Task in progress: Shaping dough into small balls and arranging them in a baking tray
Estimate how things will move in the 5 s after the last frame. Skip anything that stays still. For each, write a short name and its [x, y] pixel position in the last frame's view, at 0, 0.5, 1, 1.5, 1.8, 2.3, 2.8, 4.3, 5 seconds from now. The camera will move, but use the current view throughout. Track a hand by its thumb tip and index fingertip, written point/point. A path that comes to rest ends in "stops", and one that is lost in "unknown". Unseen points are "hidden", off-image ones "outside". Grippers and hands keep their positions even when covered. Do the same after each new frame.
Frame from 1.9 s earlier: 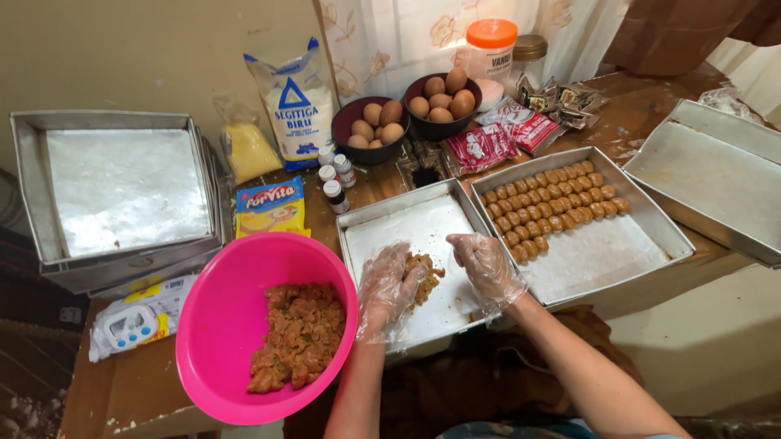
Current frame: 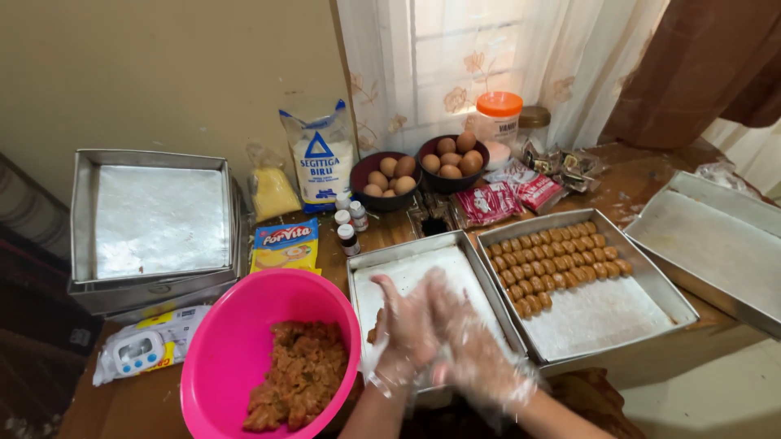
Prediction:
left hand: [374, 278]/[448, 266] [387, 258]/[449, 264] [380, 265]/[456, 257] [403, 281]/[474, 299] [389, 284]/[471, 294] [412, 269]/[480, 283] [377, 276]/[453, 265] [468, 319]/[470, 310] [443, 311]/[444, 285]
right hand: [434, 362]/[429, 277] [425, 331]/[425, 265] [428, 403]/[420, 299] [437, 344]/[432, 268] [425, 377]/[417, 283] [422, 367]/[417, 277] [428, 377]/[421, 305] [457, 333]/[456, 312] [451, 329]/[449, 304]

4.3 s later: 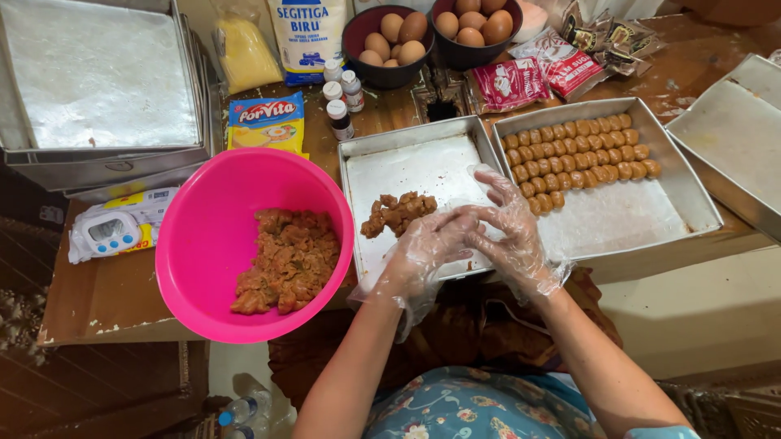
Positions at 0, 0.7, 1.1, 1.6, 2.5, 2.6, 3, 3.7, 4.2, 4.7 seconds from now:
small brown dough ball: hidden [458, 218] hidden hidden [473, 214] [528, 192] [544, 198] [564, 205] stops
left hand: [472, 221]/[474, 211] [444, 210]/[447, 180] [464, 222]/[452, 190] [482, 219]/[473, 203] [425, 209]/[446, 198] [426, 210]/[449, 199] [460, 215]/[462, 201] [462, 219]/[464, 203] [456, 214]/[459, 199] [461, 218]/[457, 204]
right hand: [457, 235]/[460, 212] [451, 230]/[452, 203] [454, 231]/[455, 215] [453, 234]/[451, 214] [468, 219]/[477, 202] [513, 203]/[528, 189] [569, 199]/[576, 199] [494, 315]/[481, 299] [524, 274]/[521, 258] [606, 227]/[608, 223]

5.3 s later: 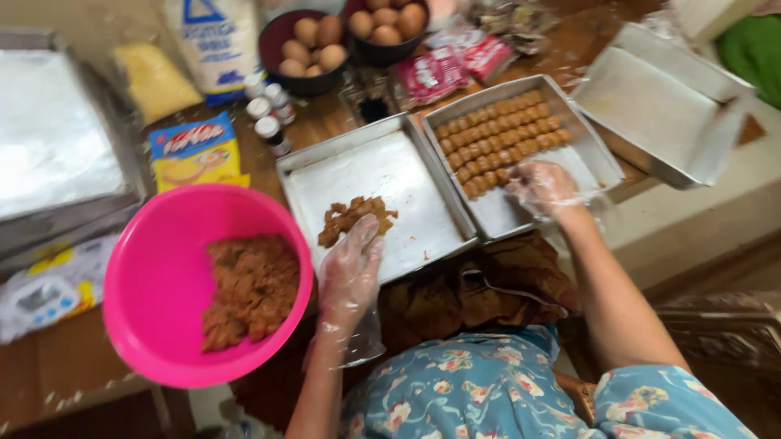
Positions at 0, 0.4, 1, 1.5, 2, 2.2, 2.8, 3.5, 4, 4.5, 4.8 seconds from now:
left hand: [380, 244]/[372, 221] [356, 243]/[338, 208] [372, 250]/[347, 205] [377, 249]/[350, 206] [378, 245]/[347, 204] stops
right hand: [511, 185]/[511, 179] [483, 170]/[487, 163] [364, 221]/[355, 203] [366, 210]/[362, 202] [415, 204]/[411, 196] [416, 217]/[411, 192] [433, 209]/[424, 176] [395, 230]/[402, 225] [430, 183]/[411, 184] [421, 196]/[412, 201] [427, 188]/[426, 216]

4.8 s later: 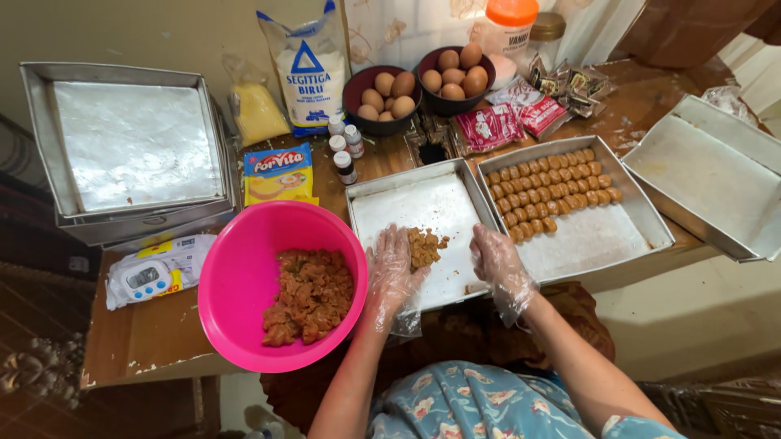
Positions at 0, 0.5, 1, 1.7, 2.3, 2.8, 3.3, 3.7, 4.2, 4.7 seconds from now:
right hand: [478, 225]/[474, 251] [475, 228]/[465, 238] [471, 227]/[461, 243] [468, 229]/[464, 232] [465, 231]/[461, 239] [458, 231]/[455, 242] [461, 232]/[457, 233] [464, 228]/[459, 247] [469, 228]/[462, 243] [521, 208]/[477, 205]

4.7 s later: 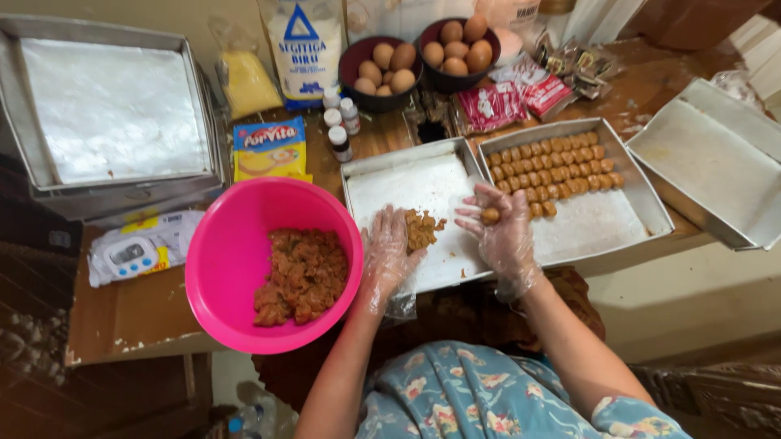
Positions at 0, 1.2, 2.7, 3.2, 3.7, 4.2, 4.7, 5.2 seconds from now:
small brown dough ball: [489, 216] [459, 222] [462, 216] [469, 215] [468, 220] [466, 225] [460, 222] [458, 231]
left hand: [425, 255]/[401, 212] [387, 188]/[472, 190] [385, 174]/[469, 169] [377, 165]/[469, 154] [489, 221]/[483, 206] [457, 201]/[472, 206] [458, 221]/[455, 192] [446, 216]/[439, 180]
right hand: [523, 189]/[478, 185] [436, 254]/[447, 180] [446, 295]/[443, 183] [459, 230]/[460, 187] [463, 235]/[465, 203] [455, 239]/[461, 213] [463, 227]/[459, 208] [449, 244]/[454, 216]

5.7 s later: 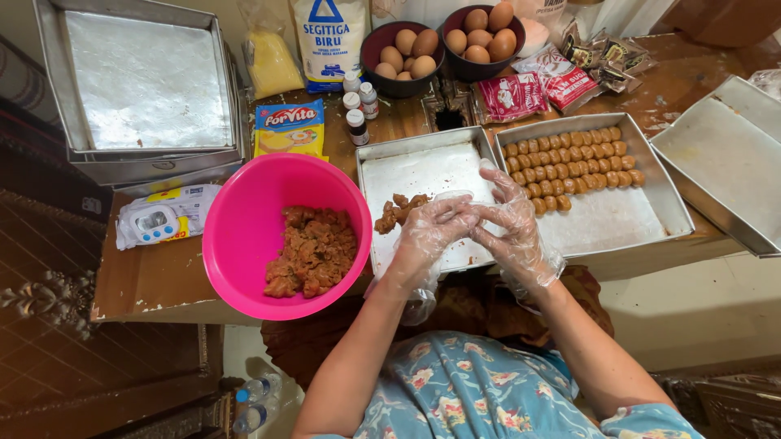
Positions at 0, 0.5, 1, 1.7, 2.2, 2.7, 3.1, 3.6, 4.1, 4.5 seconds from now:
small brown dough ball: [467, 217] [467, 218] [464, 203] [464, 218] [517, 211] [555, 206] [579, 203] [575, 197] stops
left hand: [483, 217]/[475, 197] [458, 206]/[466, 195] [456, 203]/[461, 186] [444, 200]/[461, 192] [476, 230]/[461, 198] [464, 244]/[454, 216] [461, 244]/[454, 216] [428, 241]/[416, 209] [413, 237]/[400, 191] [424, 242]/[425, 210]
right hand: [463, 228]/[463, 211] [460, 229]/[462, 202] [468, 231]/[474, 196] [460, 230]/[464, 207] [482, 224]/[486, 213] [574, 203]/[581, 201] [580, 200]/[579, 196] [581, 191]/[588, 187] [427, 242]/[413, 191] [417, 196]/[402, 163]

